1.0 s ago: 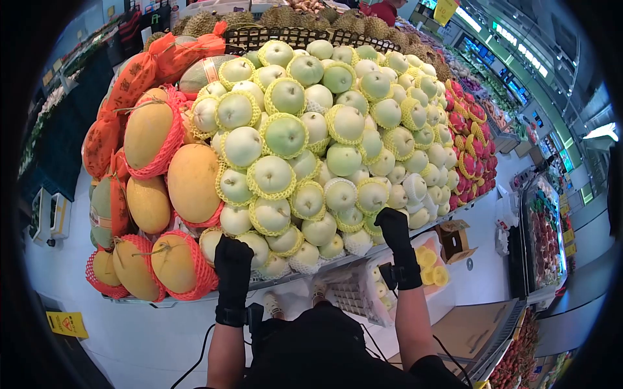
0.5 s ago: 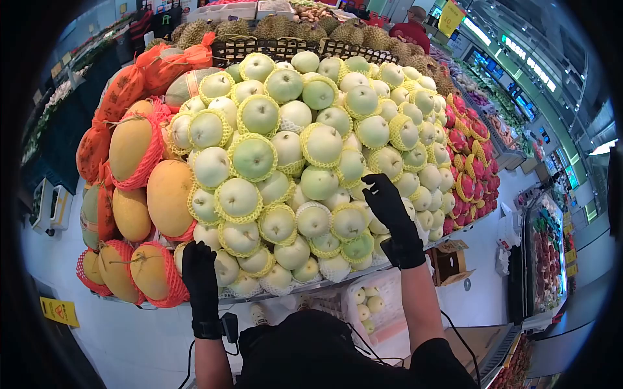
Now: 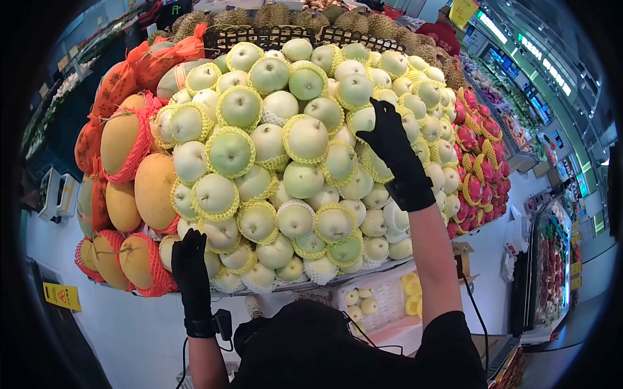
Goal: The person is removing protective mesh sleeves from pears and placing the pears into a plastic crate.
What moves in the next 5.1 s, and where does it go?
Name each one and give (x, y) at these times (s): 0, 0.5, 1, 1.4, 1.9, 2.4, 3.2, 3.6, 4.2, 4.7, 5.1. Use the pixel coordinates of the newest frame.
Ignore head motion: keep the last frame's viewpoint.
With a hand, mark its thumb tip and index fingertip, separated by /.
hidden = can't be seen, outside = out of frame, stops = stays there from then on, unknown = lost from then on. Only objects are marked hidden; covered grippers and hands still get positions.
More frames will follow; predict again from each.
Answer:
pale green pear: (356, 89) (351, 91) (351, 86) (356, 81) (334, 152) (243, 243) (224, 259) (217, 262) (206, 260) (202, 255) (213, 261)
yellow foam mesh sleeve: (349, 101) (341, 98) (341, 93) (345, 88) (316, 159) (234, 237) (217, 247) (207, 252) (198, 242) (189, 238) (195, 246)
left hand: (189, 249)/(190, 238) (205, 248)/(204, 240) (205, 253)/(201, 245) (205, 248)/(204, 238) (210, 240)/(220, 225) (231, 263)/(236, 241) (201, 266)/(208, 248) (205, 278)/(200, 257) (182, 263)/(200, 250) (174, 259)/(190, 245) (175, 260)/(193, 247)
right hand: (359, 134)/(373, 101) (345, 109)/(349, 68) (348, 104)/(349, 71) (349, 99)/(362, 65) (312, 179)/(336, 128) (236, 271)/(243, 221) (205, 281)/(231, 244) (202, 285)/(214, 247) (191, 284)/(209, 248) (190, 283)/(209, 246) (197, 282)/(215, 243)

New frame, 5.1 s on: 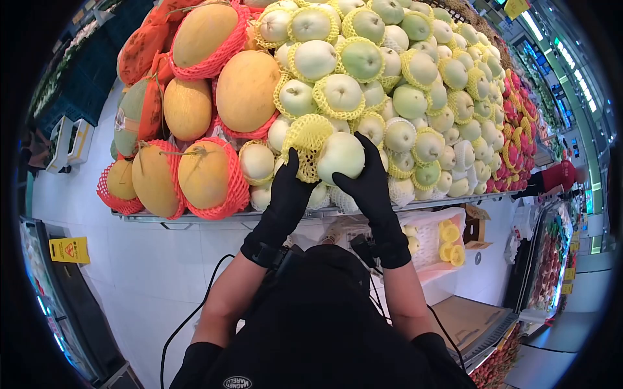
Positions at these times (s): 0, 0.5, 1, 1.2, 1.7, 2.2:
pale green pear: (342, 158) (348, 157) (318, 159) (311, 155) (316, 154) (322, 157)
yellow foam mesh sleeve: (308, 146) (302, 155) (300, 153) (297, 145) (306, 132) (316, 131)
left hand: (297, 153)/(312, 144) (290, 161)/(305, 153) (299, 166)/(307, 156) (313, 178)/(306, 155) (320, 180)/(310, 154) (322, 184)/(318, 164)
right hand: (332, 176)/(356, 136) (359, 172)/(358, 135) (315, 186)/(341, 133) (321, 184)/(344, 136) (316, 184)/(340, 135) (324, 187)/(346, 139)

